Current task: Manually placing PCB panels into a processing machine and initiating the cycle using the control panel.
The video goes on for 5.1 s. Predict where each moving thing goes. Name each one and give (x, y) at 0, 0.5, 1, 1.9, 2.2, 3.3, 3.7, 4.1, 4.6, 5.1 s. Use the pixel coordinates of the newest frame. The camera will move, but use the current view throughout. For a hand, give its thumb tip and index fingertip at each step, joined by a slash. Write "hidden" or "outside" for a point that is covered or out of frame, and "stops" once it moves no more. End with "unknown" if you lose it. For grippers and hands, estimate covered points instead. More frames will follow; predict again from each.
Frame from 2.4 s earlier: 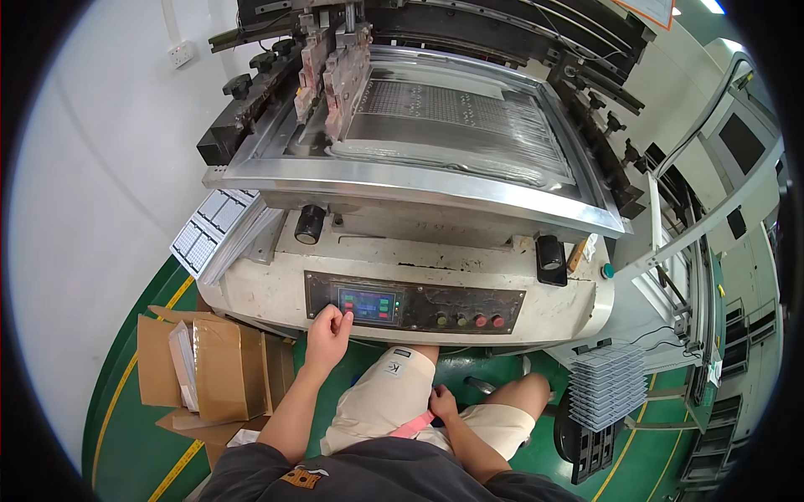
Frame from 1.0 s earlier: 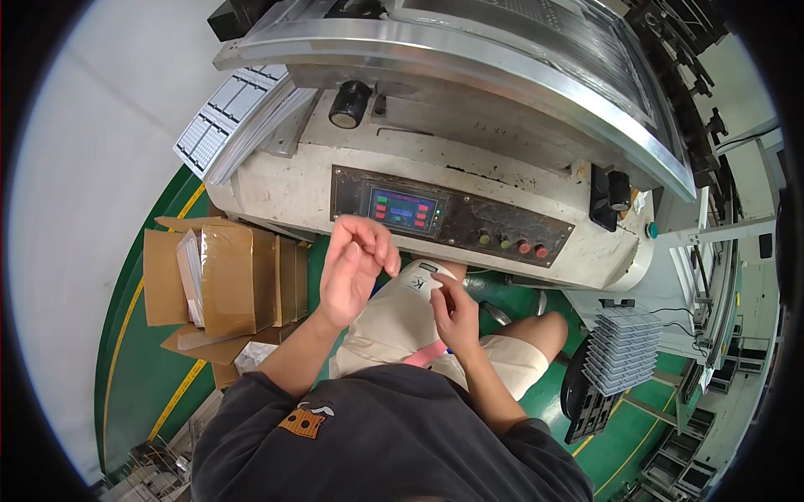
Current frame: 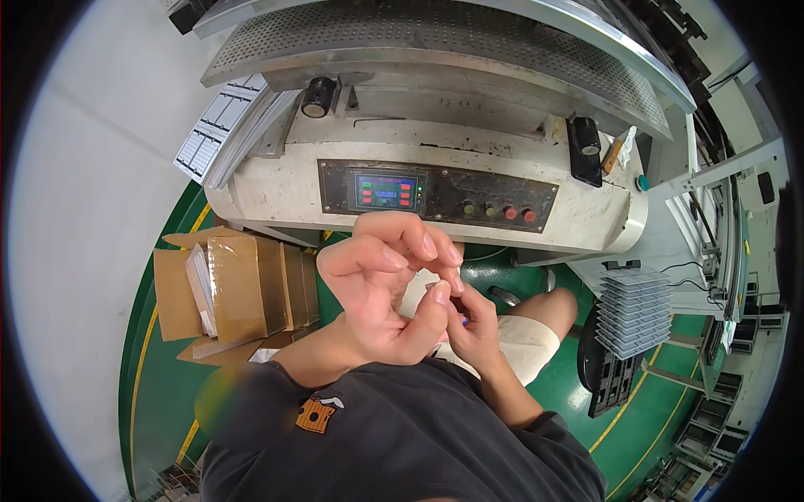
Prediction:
white PCB panel with black grid: hidden outside outside outside (500, 36) (467, 219) (467, 228) (457, 238) (501, 242) (569, 284)
left hand: (444, 286)/(394, 253) (428, 263)/(421, 243) (450, 302)/(452, 290) (452, 305)/(454, 291) (443, 287)/(448, 261) (464, 309)/(478, 248) (455, 310)/(464, 258) (423, 323)/(430, 271) (482, 319)/(494, 288) (530, 346)/(543, 317)
right hand: (437, 301)/(431, 285) (471, 279)/(466, 266) (533, 21)/outside (527, 30)/outside (571, 134)/(582, 31) (563, 278)/(542, 240) (546, 272)/(528, 253) (539, 276)/(524, 258) (523, 293)/(514, 267) (573, 334)/(566, 312)

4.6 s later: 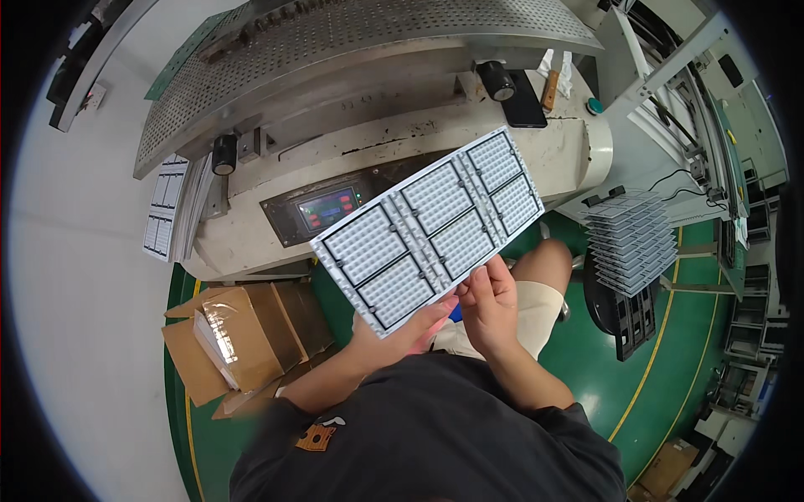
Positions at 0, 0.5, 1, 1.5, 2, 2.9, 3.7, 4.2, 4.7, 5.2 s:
white PCB panel with black grid: (442, 223) (534, 242) (474, 268) (496, 264) (667, 323) (643, 279) hidden hidden hidden hidden
left hand: (443, 308)/(444, 274) (509, 319)/(514, 286) (466, 345)/(470, 293) (487, 346)/(485, 278) (501, 352)/(515, 318) (510, 333)/(517, 314) (362, 265)/(361, 237) (181, 242)/(149, 214) (179, 250)/(149, 220) (180, 263)/(146, 226)
right hand: (481, 268)/(465, 243) (555, 293)/(540, 272) (508, 326)/(493, 312) (532, 323)/(523, 304) (672, 347)/(663, 341) (648, 276)/(640, 282) (469, 286)/(464, 280) (433, 306)/(428, 295) (403, 308)/(398, 297) (403, 317)/(397, 304)

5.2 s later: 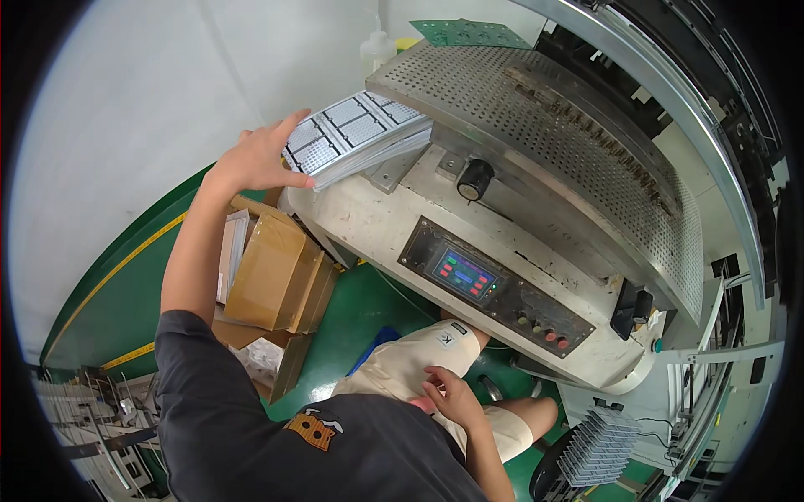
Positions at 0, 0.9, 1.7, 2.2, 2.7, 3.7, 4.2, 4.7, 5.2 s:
white PCB panel with black grid: (349, 128) (345, 175) (470, 363) (497, 356) (440, 346) (433, 355) (492, 327) (580, 316) (621, 123)
thin white separator paper: hidden hidden (455, 349) (458, 385) (379, 351) (254, 354) (290, 375) hidden hidden
left hand: (306, 184)/(304, 117) (295, 211)/(300, 210) (414, 346)/(423, 308) (449, 364)/(467, 339) (406, 325)/(404, 320) (253, 360)/(243, 363) (405, 359)/(428, 363) (471, 298)/(456, 301) (555, 86)/(541, 77)
right hand: (426, 384)/(428, 371) (410, 371)/(409, 351) (483, 371)/(471, 355) (496, 367)/(482, 347) (452, 364)/(436, 351) (442, 374)/(437, 362) (491, 356)/(504, 337) (615, 373)/(621, 361) (664, 174)/(671, 170)

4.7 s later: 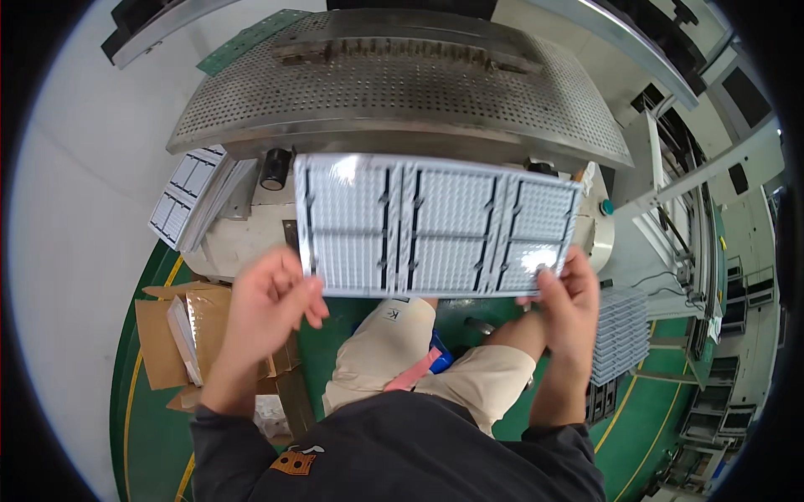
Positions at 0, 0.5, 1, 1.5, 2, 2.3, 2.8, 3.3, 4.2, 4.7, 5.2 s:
white PCB panel with black grid: (447, 231) (417, 22) (416, 29) (417, 36) (413, 36) (410, 38) (420, 33) (420, 33) hidden hidden hidden
left hand: (318, 274)/(309, 284) (328, 34)/(319, 35) (329, 47)/(318, 50) (334, 43)/(313, 59) (329, 44)/(310, 59) (324, 48)/(307, 62) (317, 246)/(308, 248) (330, 257)/(319, 266) (331, 259)/(318, 270) unknown
right hand: (542, 266)/(544, 250) (489, 38)/(504, 32) (483, 45)/(499, 43) (487, 50)/(505, 38) (490, 51)/(497, 40) (483, 53)/(491, 41) (406, 248)/(413, 244) (380, 253)/(392, 252) (381, 260)/(392, 262) stops

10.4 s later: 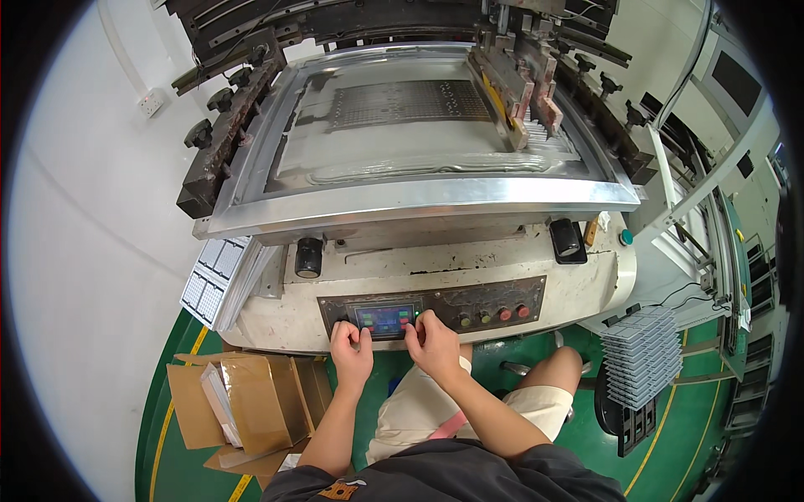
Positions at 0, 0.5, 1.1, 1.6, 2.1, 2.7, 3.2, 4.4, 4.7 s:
left hand: (364, 328)/(355, 339) (364, 328)/(354, 339) (364, 328)/(354, 339) (365, 327)/(355, 338) (366, 328)/(356, 339) (383, 340)/(372, 348) (445, 377)/(438, 371) (469, 410)/(468, 401) (462, 401)/(461, 389)
right hand: (409, 326)/(422, 330) (409, 326)/(422, 329) (409, 325)/(423, 329) (409, 323)/(424, 326) (418, 341)/(434, 347) (445, 384)/(462, 388) (505, 261)/(515, 248) (495, 133)/(472, 61) (513, 168)/(502, 72)

